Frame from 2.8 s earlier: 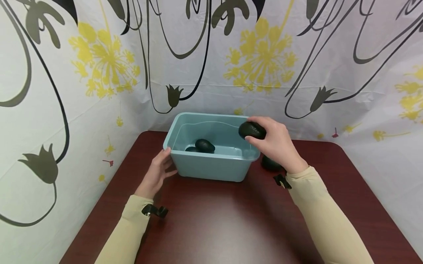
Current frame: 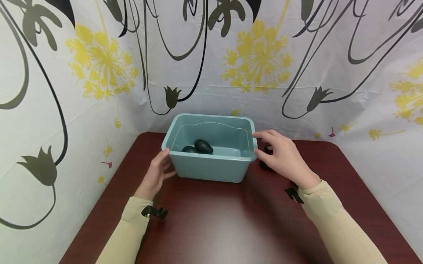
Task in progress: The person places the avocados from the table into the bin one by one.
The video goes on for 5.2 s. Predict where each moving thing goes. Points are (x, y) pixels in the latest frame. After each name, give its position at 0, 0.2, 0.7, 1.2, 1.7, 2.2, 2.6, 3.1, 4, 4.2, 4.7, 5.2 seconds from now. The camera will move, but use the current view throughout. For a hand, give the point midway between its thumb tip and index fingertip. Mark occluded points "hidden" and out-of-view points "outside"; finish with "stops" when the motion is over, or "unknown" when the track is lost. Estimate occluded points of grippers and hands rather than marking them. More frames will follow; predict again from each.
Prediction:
dark green avocado: (319, 196) (319, 196) (319, 196) (319, 196) (319, 196) (319, 196) (319, 196) (315, 196) (316, 197) (320, 197) (329, 196) (332, 188)
right hand: (257, 144) (264, 145) (287, 146) (301, 156) (318, 171) (325, 184) (323, 190) (315, 192) (313, 196) (319, 195) (325, 193) (329, 187)

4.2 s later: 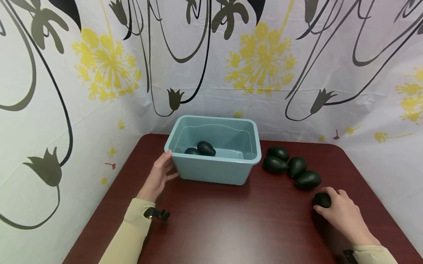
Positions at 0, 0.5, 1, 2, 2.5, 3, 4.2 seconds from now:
dark green avocado: (323, 201) (332, 199) (335, 191) (328, 171) (325, 164) (319, 158) (291, 129)
right hand: (323, 198) (329, 197) (333, 190) (326, 166) (323, 159) (316, 155) (291, 126)

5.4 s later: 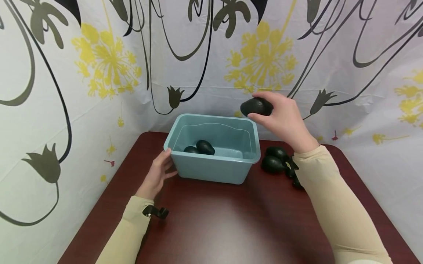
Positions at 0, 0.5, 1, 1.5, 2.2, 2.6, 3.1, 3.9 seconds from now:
dark green avocado: (257, 108) (244, 110) (234, 115) (228, 122) (226, 123) (229, 136) (233, 154) (233, 154)
right hand: (255, 105) (242, 108) (233, 114) (228, 123) (227, 124) (230, 124) (234, 121) (258, 114)

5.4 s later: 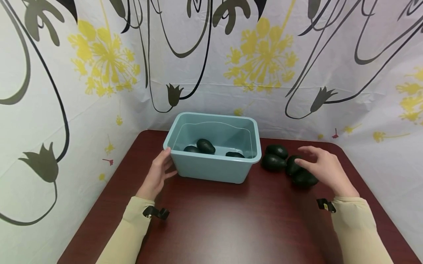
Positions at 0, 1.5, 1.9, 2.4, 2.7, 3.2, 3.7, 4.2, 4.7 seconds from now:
dark green avocado: (305, 178) (307, 181) (308, 181) (310, 180) (311, 179) (313, 178) (313, 174) (308, 170) (305, 167)
right hand: (300, 155) (308, 181) (308, 181) (310, 178) (311, 177) (310, 176) (310, 171) (308, 167) (305, 165)

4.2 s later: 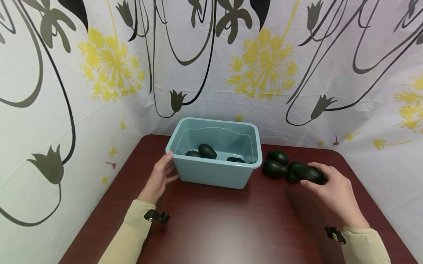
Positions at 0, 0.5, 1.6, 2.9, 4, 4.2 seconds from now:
dark green avocado: (309, 175) (305, 172) (291, 157) (271, 137) (242, 127) (238, 128)
right hand: (309, 173) (305, 170) (292, 155) (272, 136) (240, 126) (237, 127)

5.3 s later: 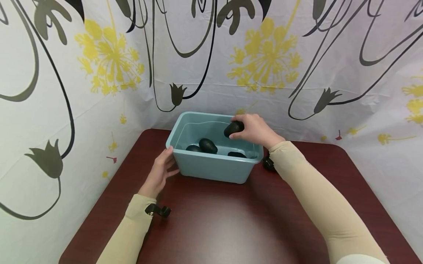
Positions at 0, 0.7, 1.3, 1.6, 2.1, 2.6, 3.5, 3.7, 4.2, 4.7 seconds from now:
dark green avocado: (234, 129) (210, 151) stops
right hand: (233, 130) (240, 126) (255, 123) (267, 124) (282, 129) (292, 136) (297, 154) (297, 157) (297, 162) (300, 161)

